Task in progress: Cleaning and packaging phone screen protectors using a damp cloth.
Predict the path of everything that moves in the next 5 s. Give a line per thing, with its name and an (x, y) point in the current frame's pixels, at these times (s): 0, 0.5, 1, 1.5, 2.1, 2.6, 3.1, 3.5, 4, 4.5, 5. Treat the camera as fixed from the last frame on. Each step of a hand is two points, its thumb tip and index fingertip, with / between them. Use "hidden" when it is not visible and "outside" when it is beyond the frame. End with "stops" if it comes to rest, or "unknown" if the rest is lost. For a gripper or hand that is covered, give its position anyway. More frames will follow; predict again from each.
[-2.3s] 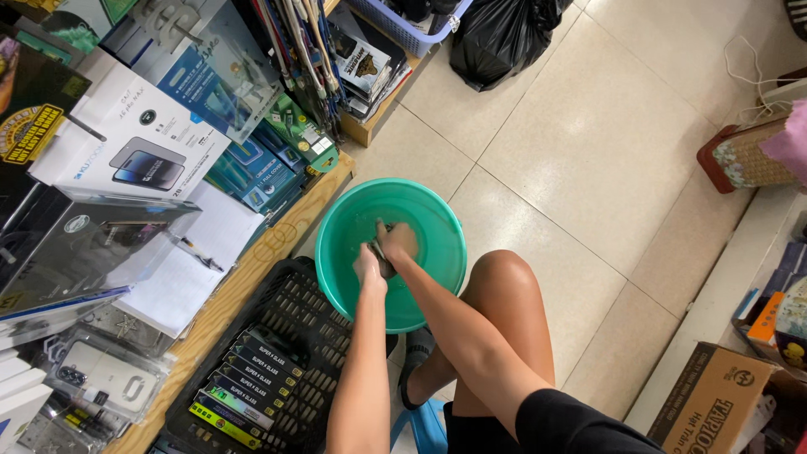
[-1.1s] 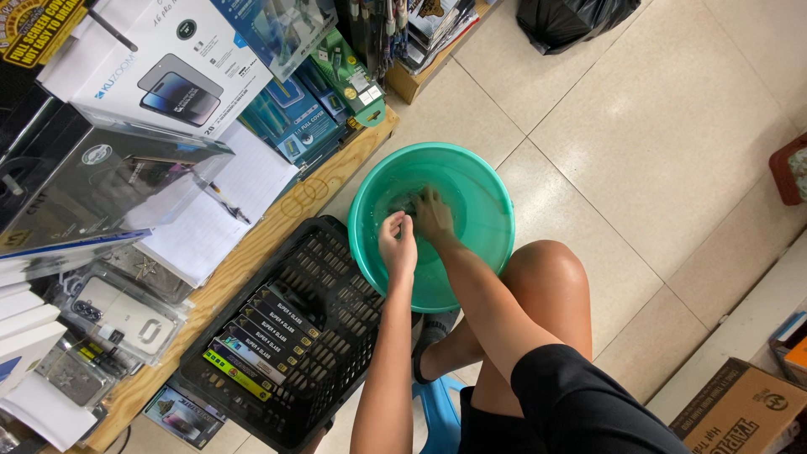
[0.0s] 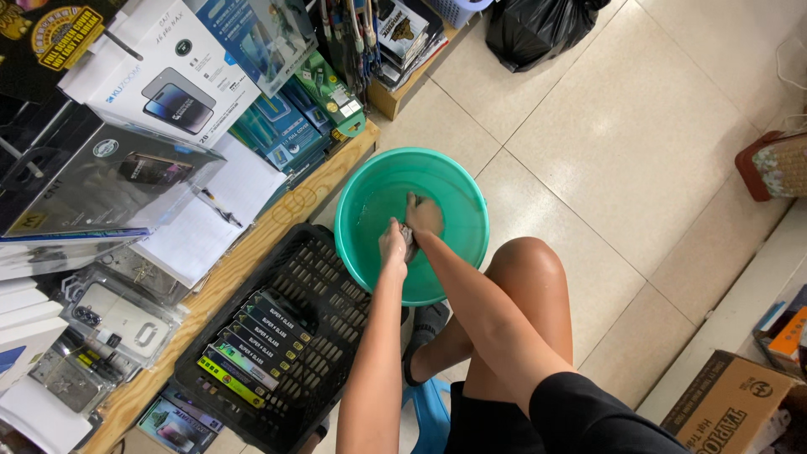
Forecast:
gray cleaning cloth: (407, 240) (392, 222) (398, 218) (432, 202) (386, 228) (403, 227) (406, 245) (401, 239) (405, 242) (440, 229) (418, 226)
left hand: (395, 213)/(407, 228) (384, 219)/(367, 210) (421, 230)/(387, 188) (416, 238)/(412, 224) (395, 224)/(368, 213) (373, 205)/(381, 212) (381, 192)/(413, 203) (392, 185)/(412, 199) (372, 201)/(387, 203) (416, 244)/(427, 217) (414, 215)/(416, 213)
right hand: (408, 193)/(409, 203) (392, 229)/(391, 218) (403, 212)/(407, 212) (469, 182)/(467, 182) (395, 256)/(397, 225) (413, 237)/(408, 215) (418, 235)/(413, 233) (386, 258)/(406, 265) (411, 247)/(415, 241) (421, 241)/(430, 245) (405, 262)/(425, 248)

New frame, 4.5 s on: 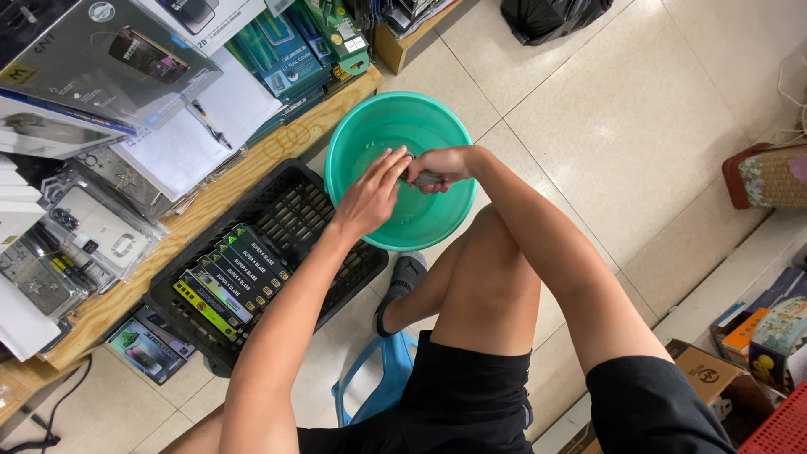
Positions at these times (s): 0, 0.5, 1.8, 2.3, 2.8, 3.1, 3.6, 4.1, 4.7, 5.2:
gray cleaning cloth: (425, 177) (403, 169) (398, 149) (402, 189) (398, 170) (401, 169) (393, 210) (389, 233) (388, 216) (283, 262)
left hand: (399, 186)/(413, 158) (401, 159)/(403, 157) (393, 177)/(393, 143) (401, 175)/(399, 178) (382, 162)/(388, 171) (388, 185)/(391, 180) (391, 224)/(387, 196) (375, 293)/(374, 257) (243, 378)/(241, 360) (220, 367)/(206, 338)
right hand: (404, 184)/(413, 192) (385, 201)/(407, 190) (388, 175)/(408, 173) (391, 215)/(408, 207) (401, 180)/(408, 181) (404, 178)/(410, 179) (388, 227)/(398, 197) (397, 248)/(406, 222) (389, 240)/(409, 216) (293, 278)/(315, 277)

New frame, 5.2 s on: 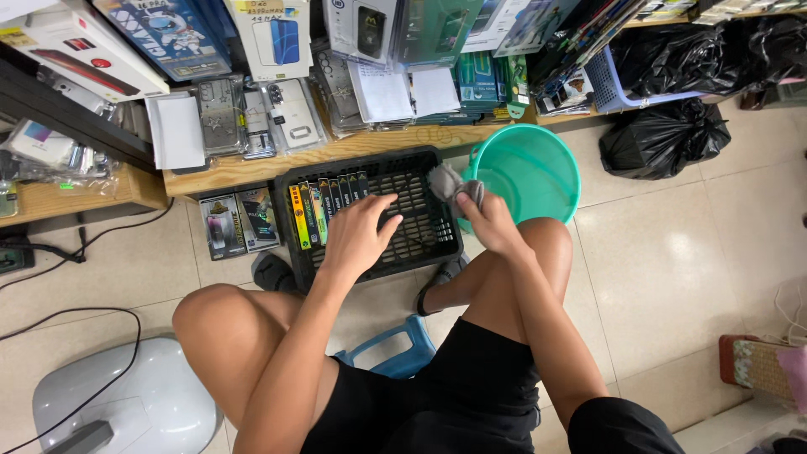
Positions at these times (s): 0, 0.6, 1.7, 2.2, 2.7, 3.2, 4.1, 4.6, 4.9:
gray cleaning cloth: (454, 187) (401, 172) (405, 189) (405, 187) (388, 186) (373, 185) (371, 177) (428, 179) (414, 172)
left hand: (399, 220)/(396, 198) (387, 184)/(363, 161) (378, 192)/(382, 193) (394, 205)/(384, 185) (368, 185)/(359, 158) (339, 167)/(331, 146) (293, 144)/(289, 124) (371, 169)/(409, 189) (357, 150)/(367, 162)
right hand: (458, 198)/(463, 210) (415, 160)/(426, 177) (434, 170)/(435, 185) (448, 154)/(437, 172) (409, 208)/(415, 193) (425, 198)/(437, 199) (435, 194)/(417, 170) (463, 195)/(441, 159) (460, 156)/(451, 147)

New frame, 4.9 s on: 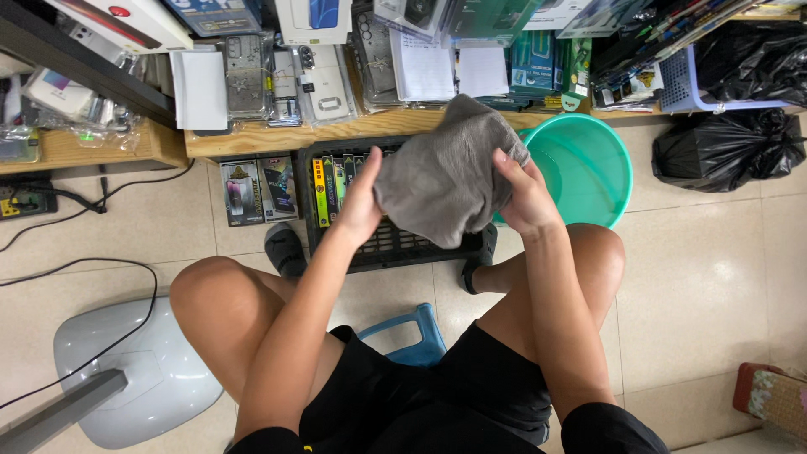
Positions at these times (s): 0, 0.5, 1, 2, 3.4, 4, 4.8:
gray cleaning cloth: (445, 172) (403, 183) (414, 148) (436, 150) (435, 141) (433, 136) (410, 138)
left hand: (385, 146)/(395, 152) (340, 173)/(336, 176) (312, 140)/(320, 155) (327, 144)/(331, 144) (330, 141)/(310, 110) (335, 142)/(306, 96) (309, 136)/(281, 91)
right hand: (499, 159)/(490, 145) (495, 159)/(494, 164) (516, 136)/(513, 128) (570, 126)/(565, 138) (564, 130)/(564, 130) (548, 132)/(570, 109) (508, 152)/(556, 98)

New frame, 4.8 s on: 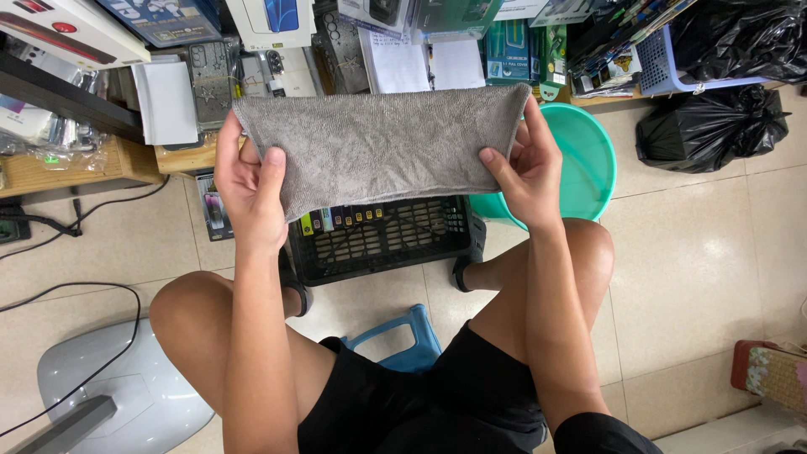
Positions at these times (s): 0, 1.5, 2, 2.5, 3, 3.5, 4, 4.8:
gray cleaning cloth: (382, 146) (396, 164) (391, 159) (386, 155) (386, 175) (369, 202) (383, 188) (385, 178)
left hand: (275, 152)/(241, 107) (391, 184)/(385, 148) (390, 177)/(378, 142) (386, 176)/(380, 152) (379, 171)/(382, 157) (354, 181)/(360, 168) (350, 159)/(353, 144) (354, 158)/(346, 151)
right hand: (486, 153)/(531, 94) (395, 199)/(390, 148) (392, 203)/(391, 150) (387, 216)/(393, 160) (396, 209)/(397, 172) (403, 221)/(415, 199) (419, 187)/(426, 186) (440, 161)/(450, 148)

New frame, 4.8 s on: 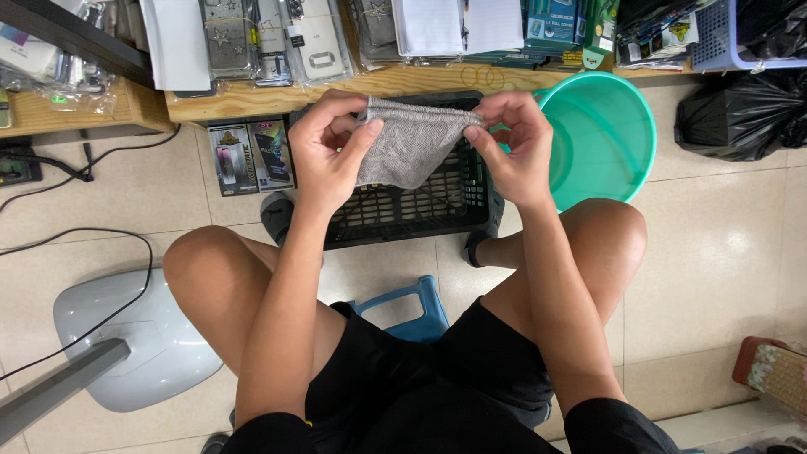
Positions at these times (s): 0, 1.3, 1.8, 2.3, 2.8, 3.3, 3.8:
gray cleaning cloth: (410, 143) (604, 85) (595, 98) (578, 116) (565, 118) (487, 98) (405, 153)
black screen protector box: hidden (388, 138) (388, 138) (384, 147) (417, 155) (424, 87) (347, 145)
left hand: (378, 118)/(370, 109) (422, 165)/(401, 148) (408, 170)/(395, 150) (416, 174)/(396, 175) (402, 174)/(411, 188) (437, 164)/(395, 84) (254, 81)/(312, 95)
right hand: (471, 128)/(484, 114) (647, 89)/(622, 63) (646, 101)/(609, 84) (626, 112)/(587, 97) (609, 114)/(571, 100) (455, 112)/(464, 86) (395, 172)/(387, 119)

